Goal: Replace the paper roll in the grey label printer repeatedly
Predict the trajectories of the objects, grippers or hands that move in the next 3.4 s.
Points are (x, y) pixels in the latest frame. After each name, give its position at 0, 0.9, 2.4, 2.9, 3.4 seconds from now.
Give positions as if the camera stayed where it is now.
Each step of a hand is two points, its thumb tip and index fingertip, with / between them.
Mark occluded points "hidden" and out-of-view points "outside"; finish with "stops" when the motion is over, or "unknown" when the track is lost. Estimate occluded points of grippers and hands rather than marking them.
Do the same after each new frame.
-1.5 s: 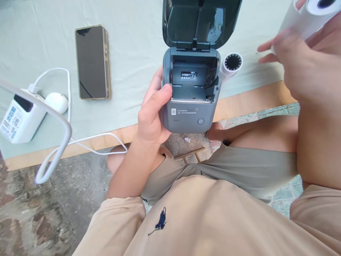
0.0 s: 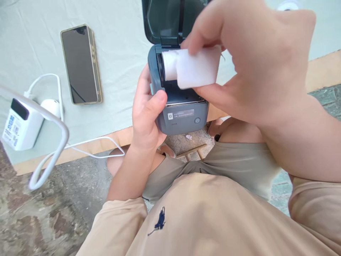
grey label printer: (180, 89) (184, 81) (184, 87) (184, 85) (168, 85)
thin paper roll with wide black core: hidden (188, 100) (186, 117) (188, 95) hidden
left hand: (158, 88)/(167, 64) (174, 113)/(163, 66) (125, 77)/(165, 77) (159, 89)/(171, 77) (137, 83)/(153, 73)

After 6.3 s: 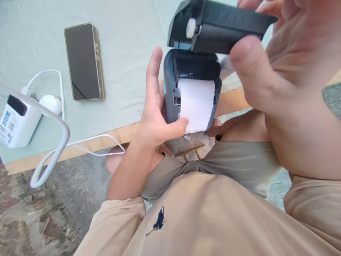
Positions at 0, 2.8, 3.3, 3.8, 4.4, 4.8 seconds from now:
grey label printer: (192, 78) (185, 79) (180, 77) (180, 73) (179, 74) (184, 82)
white paper roll with narrow core: (196, 98) (192, 91) (225, 66) (268, 31) (276, 27) (276, 27)
thin paper roll with wide black core: (226, 67) (226, 67) (226, 67) (226, 67) (220, 60) (200, 64)
left hand: (193, 117)/(162, 47) (166, 82)/(177, 54) (146, 69)/(172, 58) (128, 62)/(178, 66) (131, 66)/(173, 57) (164, 78)/(170, 48)
right hand: (236, 46)/outside (204, 91)/(198, 69) unknown

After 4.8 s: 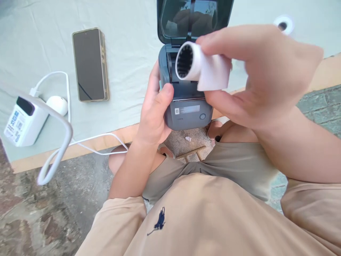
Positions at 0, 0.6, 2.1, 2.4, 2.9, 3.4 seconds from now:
grey label printer: (186, 84) (185, 75) (190, 88) (189, 85) (194, 80) (186, 78)
thin paper roll with wide black core: (202, 66) (188, 89) (191, 116) (188, 113) (195, 93) (298, 31)
left hand: (168, 80)/(174, 51) (183, 96)/(173, 58) (159, 82)/(176, 75) (150, 80)/(174, 83) (174, 85)/(180, 65) (159, 77)/(173, 63)
right hand: (214, 78)/(198, 50) (210, 97)/(200, 87) (203, 101)/(192, 50) (203, 90)/(205, 23) (200, 86)/(196, 71) outside

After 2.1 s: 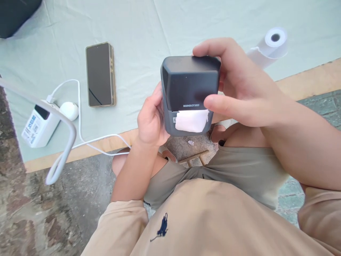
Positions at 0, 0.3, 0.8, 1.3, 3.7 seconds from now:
grey label printer: (190, 94) (189, 91) (194, 86) (186, 84) (189, 88)
white paper roll with narrow core: (269, 48) (269, 48) (269, 48) hidden (201, 74)
thin paper roll with wide black core: (191, 120) (188, 117) (195, 98) (288, 42) (233, 76)
left hand: (161, 88)/(177, 82) (153, 87)/(175, 90) (175, 92)/(180, 73) (161, 84)/(174, 71) (177, 94)/(178, 72)
right hand: (201, 106)/(191, 60) (201, 96)/(202, 37) (200, 92)/(196, 77) (272, 15)/(249, 1) (202, 75)/(201, 72)

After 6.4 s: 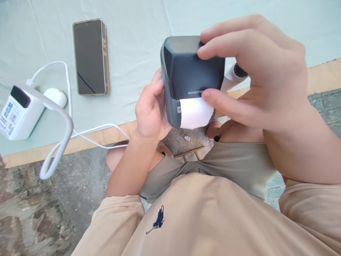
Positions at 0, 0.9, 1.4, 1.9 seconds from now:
grey label printer: (193, 81) (195, 75) (198, 75) (193, 75)
white paper roll with narrow core: (196, 112) (195, 89) (201, 89) (318, 13)
left hand: (162, 71)/(178, 64) (175, 78)/(186, 66) (182, 83)/(188, 65) (171, 78)/(182, 64)

